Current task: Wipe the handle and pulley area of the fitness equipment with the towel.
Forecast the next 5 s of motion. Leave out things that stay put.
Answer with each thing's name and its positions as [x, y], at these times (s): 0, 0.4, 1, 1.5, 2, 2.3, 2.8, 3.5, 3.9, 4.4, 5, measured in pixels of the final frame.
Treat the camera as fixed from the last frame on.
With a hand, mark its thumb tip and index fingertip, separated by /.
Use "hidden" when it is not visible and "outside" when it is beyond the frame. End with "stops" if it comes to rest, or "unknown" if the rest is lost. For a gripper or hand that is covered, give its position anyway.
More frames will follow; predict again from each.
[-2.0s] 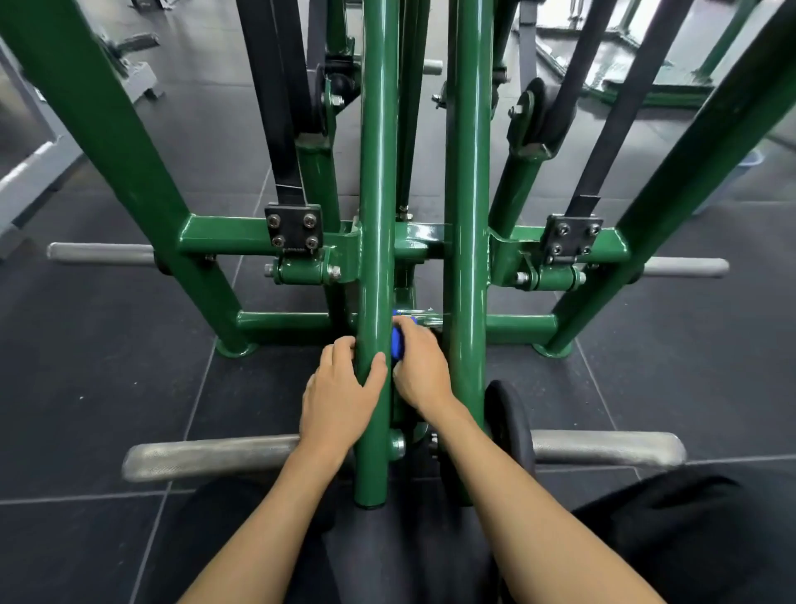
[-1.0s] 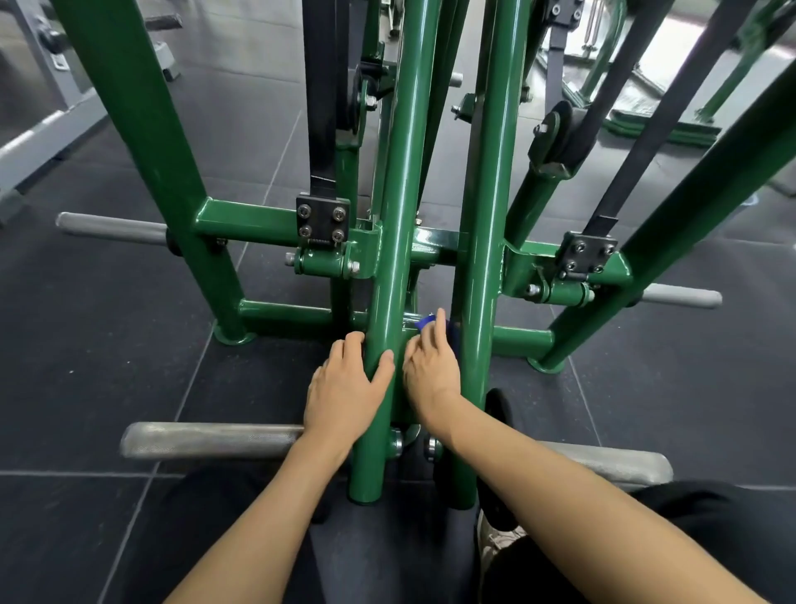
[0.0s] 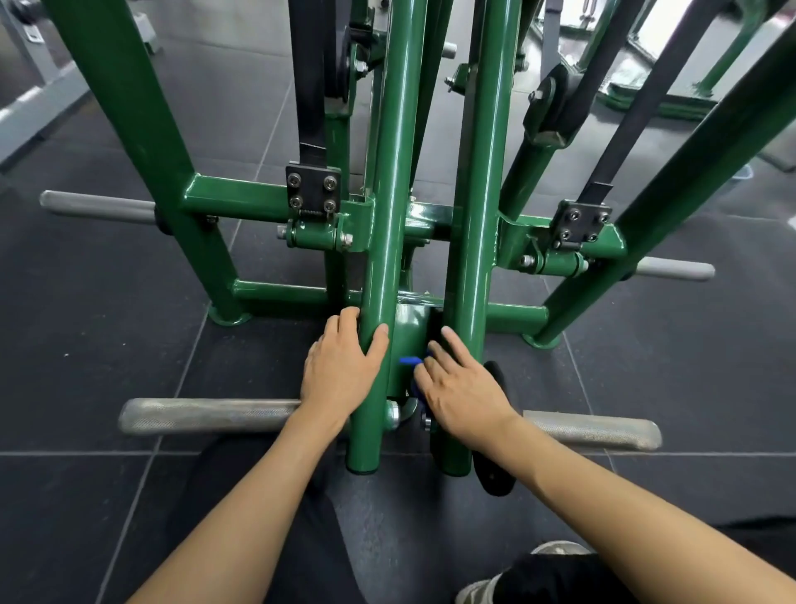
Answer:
blue towel: [412, 365] [414, 397] [420, 373] [428, 366] [419, 436] [407, 447] [486, 460] [394, 396] [391, 430] [384, 470] [370, 484]
left hand: [382, 326]/[360, 315] [380, 330]/[357, 313] [380, 333]/[356, 312] [379, 333]/[356, 314] [378, 333]/[355, 312] [380, 334]/[355, 313] [379, 334]/[356, 314] [379, 334]/[356, 315] [378, 336]/[353, 313] [373, 341]/[352, 315] [372, 339]/[350, 312]
right hand: [430, 386]/[429, 362] [436, 402]/[424, 375] [456, 390]/[449, 377] [460, 381]/[450, 373] [445, 497]/[440, 487] [412, 482]/[409, 464] [436, 468]/[431, 452] [390, 428]/[391, 382] [373, 477]/[389, 428] [378, 489]/[396, 439] [362, 461]/[384, 442]

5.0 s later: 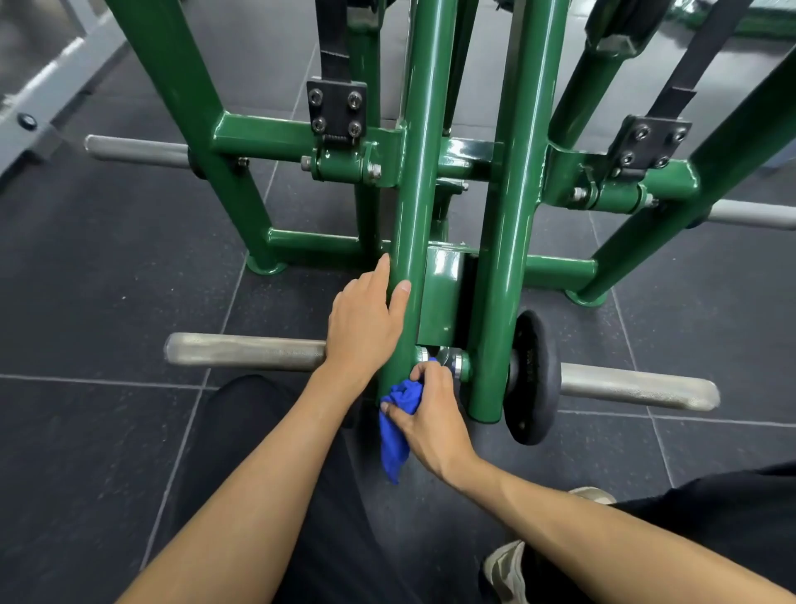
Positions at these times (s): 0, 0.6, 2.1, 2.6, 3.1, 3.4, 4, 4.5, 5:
blue towel: [397, 423] [398, 424] [395, 257] [408, 294] [413, 274] [423, 302] [422, 283] [416, 312] [421, 319]
left hand: [401, 280]/[380, 253] [401, 280]/[382, 251] [357, 278]/[367, 270] [388, 298]/[383, 297] [400, 278]/[387, 277] [442, 285]/[392, 263] [440, 244]/[409, 213] [433, 290]/[387, 271] [433, 316]/[381, 271]
right hand: [389, 402]/[412, 385] [385, 398]/[414, 385] [385, 223]/[433, 206] [416, 253]/[428, 245] [445, 237]/[429, 251] [446, 223]/[446, 259] [494, 272]/[527, 258] stops

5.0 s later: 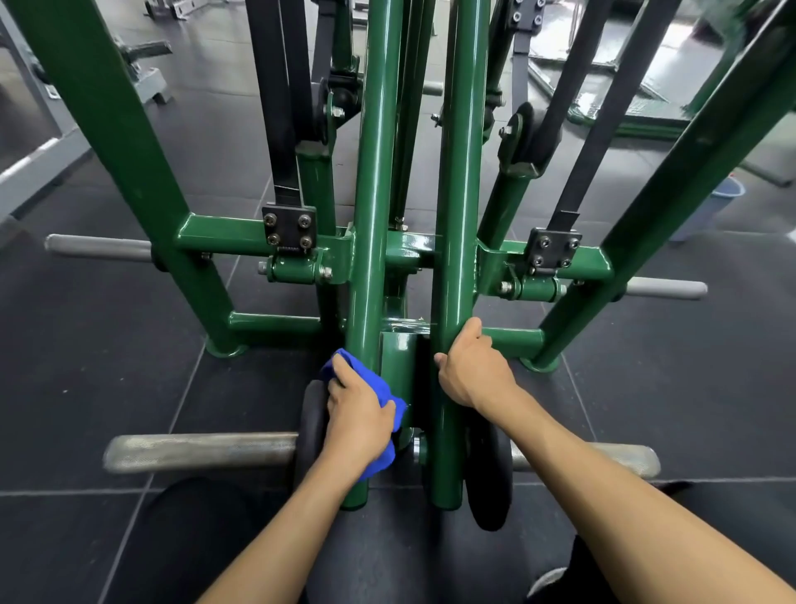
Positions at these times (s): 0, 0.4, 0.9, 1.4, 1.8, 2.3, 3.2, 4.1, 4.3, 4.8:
blue towel: [377, 405] [381, 417] [421, 339] [459, 331] [457, 366] [456, 373] [483, 345] [493, 333] [516, 329] [510, 348]
left hand: [388, 401]/[337, 359] [381, 397]/[341, 358] [458, 364]/[433, 319] [504, 405]/[490, 325] [464, 396]/[454, 315] [463, 391]/[430, 350] [455, 355]/[453, 313] [470, 358]/[457, 310] [477, 346]/[469, 302] [490, 343]/[487, 310]
right hand: [440, 353]/[469, 341] [441, 351]/[467, 342] [460, 330]/[472, 346] [490, 347]/[485, 361] [469, 359]/[459, 356] [435, 347]/[445, 346] [505, 313]/[492, 303] [543, 299]/[534, 285] [574, 303]/[560, 282] [571, 289]/[548, 283]

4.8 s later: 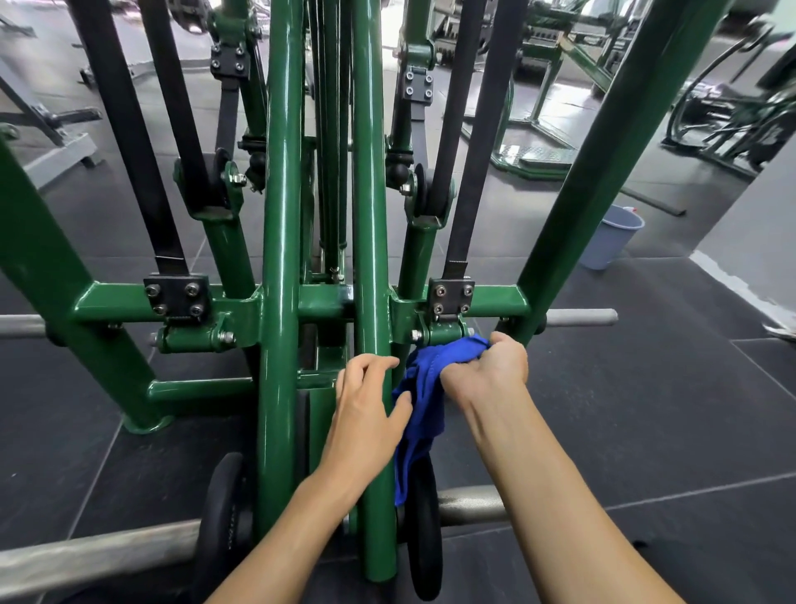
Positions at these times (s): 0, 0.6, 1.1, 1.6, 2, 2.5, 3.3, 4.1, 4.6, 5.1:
blue towel: [427, 396] [472, 348] [466, 329] [415, 308] [415, 350] [430, 369] [461, 391] outside hidden hidden
left hand: [404, 393]/[399, 360] [394, 417]/[391, 367] [399, 385]/[392, 355] [390, 387]/[384, 366] [387, 384]/[387, 365] [386, 388]/[388, 367] [439, 353]/[424, 352] outside unknown
right hand: [476, 332]/[457, 328] [512, 290]/[499, 291] [497, 236]/[478, 234] [445, 270]/[426, 278] [454, 266]/[420, 290] [464, 299]/[450, 305] [490, 345]/[499, 338] outside unknown

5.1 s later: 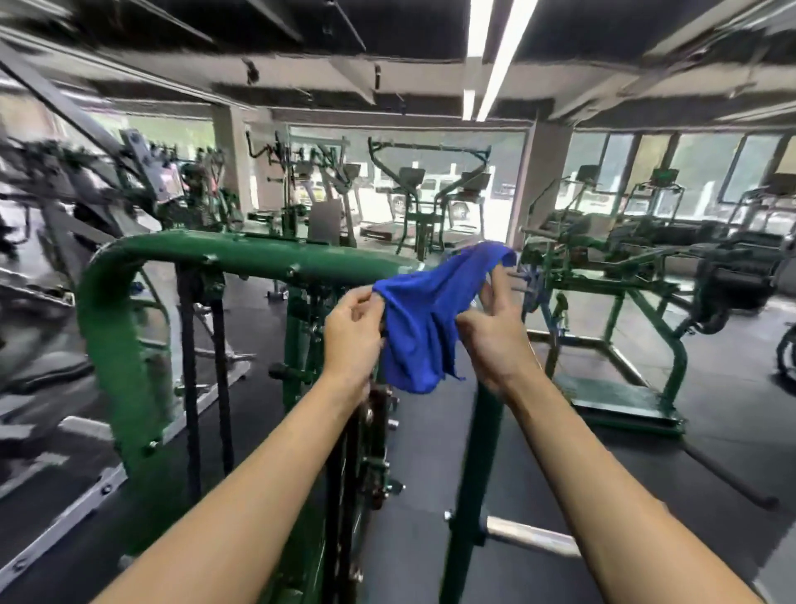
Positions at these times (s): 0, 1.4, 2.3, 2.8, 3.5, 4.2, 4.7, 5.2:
blue towel: [429, 314] [420, 292] [476, 344] [477, 351] [483, 457] [473, 503] [472, 511] [470, 562]
left hand: [382, 297]/[391, 296] [416, 281]/[415, 270] [484, 376]/[469, 339] [473, 319]/[472, 314] [475, 447]/[476, 424] [478, 517]/[462, 483] [478, 526]/[455, 493] [469, 571]/[460, 543]
right hand: [450, 322]/[471, 252] [436, 319]/[433, 268] [481, 387]/[496, 335] [477, 321]/[473, 289] [482, 465]/[493, 413] [485, 515]/[470, 471] [477, 525]/[463, 481] [474, 592]/[471, 554]

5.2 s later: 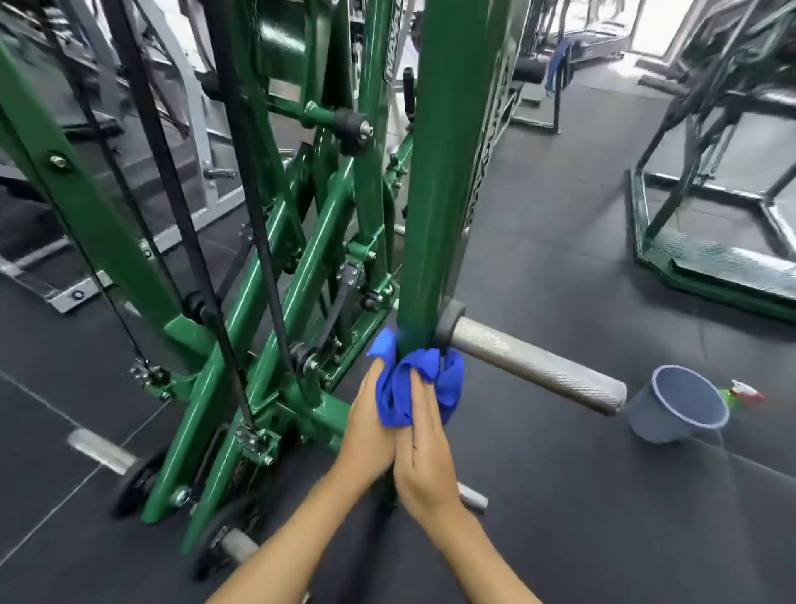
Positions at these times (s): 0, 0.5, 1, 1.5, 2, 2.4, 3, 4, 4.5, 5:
blue towel: [415, 377] [411, 382] [405, 431] [401, 451] [400, 461] [392, 468] [355, 451] [322, 432] [338, 425] [360, 447]
left hand: [414, 389]/[408, 350] [427, 374]/[425, 347] [418, 425]/[406, 404] [411, 452]/[393, 418] [387, 475]/[390, 440] [365, 458]/[363, 444] [322, 457]/[322, 439] [309, 455]/[317, 445] [313, 459]/[319, 450] [344, 472]/[354, 464]
right hand: [408, 415]/[419, 367] [422, 353]/[443, 315] [417, 410]/[420, 383] [409, 437]/[411, 411] [405, 466]/[406, 449] [384, 487]/[389, 470] [362, 445]/[365, 423] [319, 422]/[329, 400] [356, 429]/[354, 419] [368, 444]/[373, 422]

